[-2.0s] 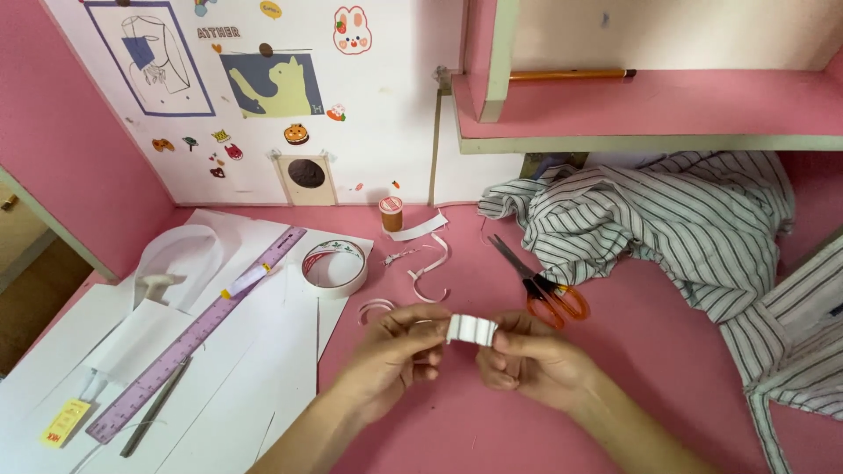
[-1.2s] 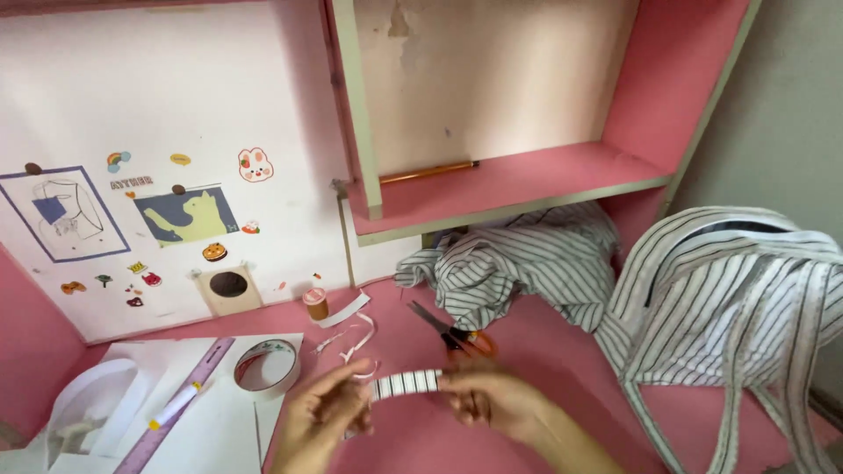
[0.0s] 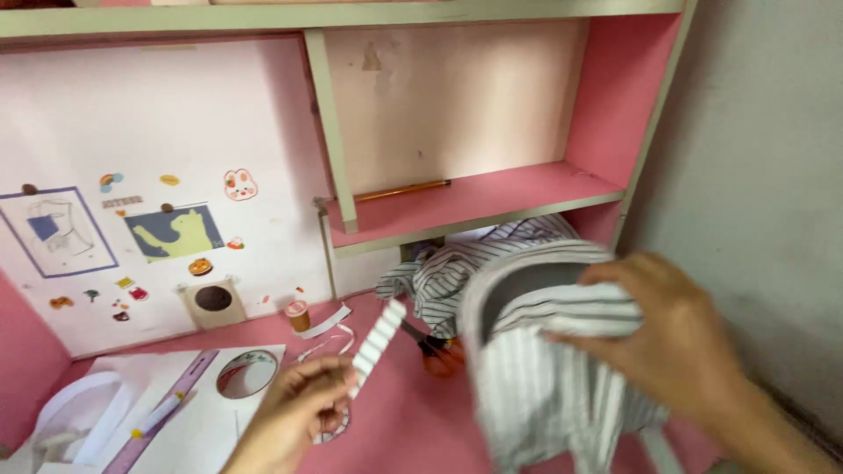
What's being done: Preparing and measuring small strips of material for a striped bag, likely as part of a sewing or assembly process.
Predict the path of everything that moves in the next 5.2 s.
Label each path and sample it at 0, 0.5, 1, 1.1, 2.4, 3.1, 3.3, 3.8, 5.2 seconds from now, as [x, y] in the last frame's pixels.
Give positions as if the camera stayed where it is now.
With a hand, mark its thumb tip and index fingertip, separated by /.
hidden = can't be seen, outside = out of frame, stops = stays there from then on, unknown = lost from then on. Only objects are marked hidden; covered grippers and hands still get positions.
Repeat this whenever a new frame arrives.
short striped fabric strip: [375, 342] [471, 342] [463, 344] [463, 345] [457, 332] [462, 337] [466, 336] [463, 270] [355, 240]
striped fabric bag with straps: [553, 362] [430, 403] [446, 395] [448, 399] [446, 411] [447, 411] [448, 411] [449, 398] [449, 398]
left hand: [352, 380]/[356, 367] [422, 352]/[434, 347] [426, 345]/[439, 338] [430, 344]/[441, 328] [431, 346]/[464, 319] [451, 367]/[456, 327] [453, 368]/[458, 323] [428, 338]/[402, 294] [384, 263]/[378, 254]
right hand: [552, 340]/[581, 284] [461, 399]/[463, 282] [508, 375]/[504, 336] [512, 367]/[504, 338] [492, 349]/[501, 306] [501, 355]/[515, 330] [503, 355]/[517, 335] [472, 300]/[490, 282] [408, 298]/[399, 265]

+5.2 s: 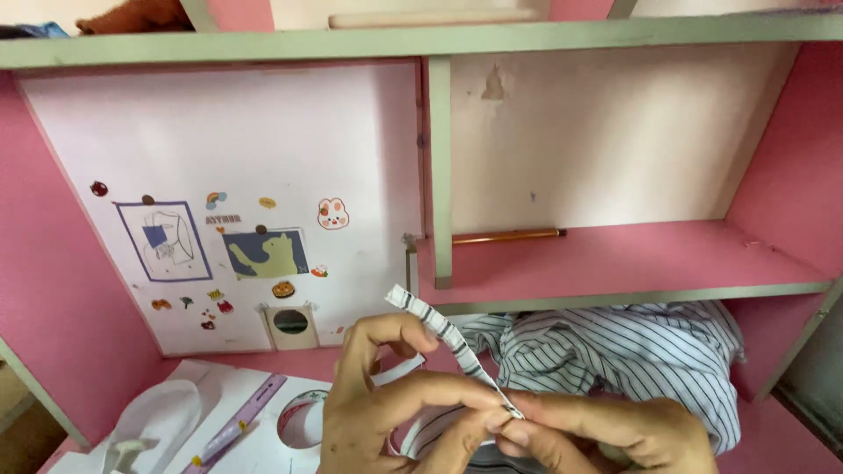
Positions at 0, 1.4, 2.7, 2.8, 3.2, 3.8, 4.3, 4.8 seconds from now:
short striped fabric strip: [457, 345] [539, 428] outside outside [551, 467] [532, 427] [531, 422] [526, 415]
left hand: [498, 398]/[492, 391] [483, 448]/[475, 421] outside/[536, 466] outside [538, 466]/[537, 445] [524, 429]/[521, 417] [510, 429]/[525, 410] [510, 423]/[519, 405]
right hand: [519, 439]/[513, 391] [566, 467]/[531, 384] outside outside outside/[556, 468] [547, 435]/[533, 416] [542, 424]/[532, 404] [542, 421]/[531, 407]

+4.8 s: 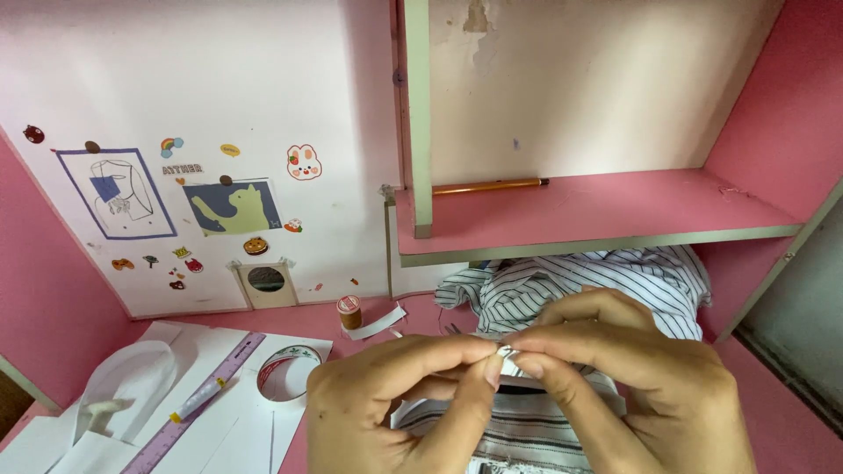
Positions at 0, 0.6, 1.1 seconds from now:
left hand: [489, 359]/[499, 342] [503, 358]/[510, 342] [447, 335]/[439, 388]
right hand: [522, 357]/[510, 344] [527, 347]/[521, 348] [537, 394]/[550, 318]

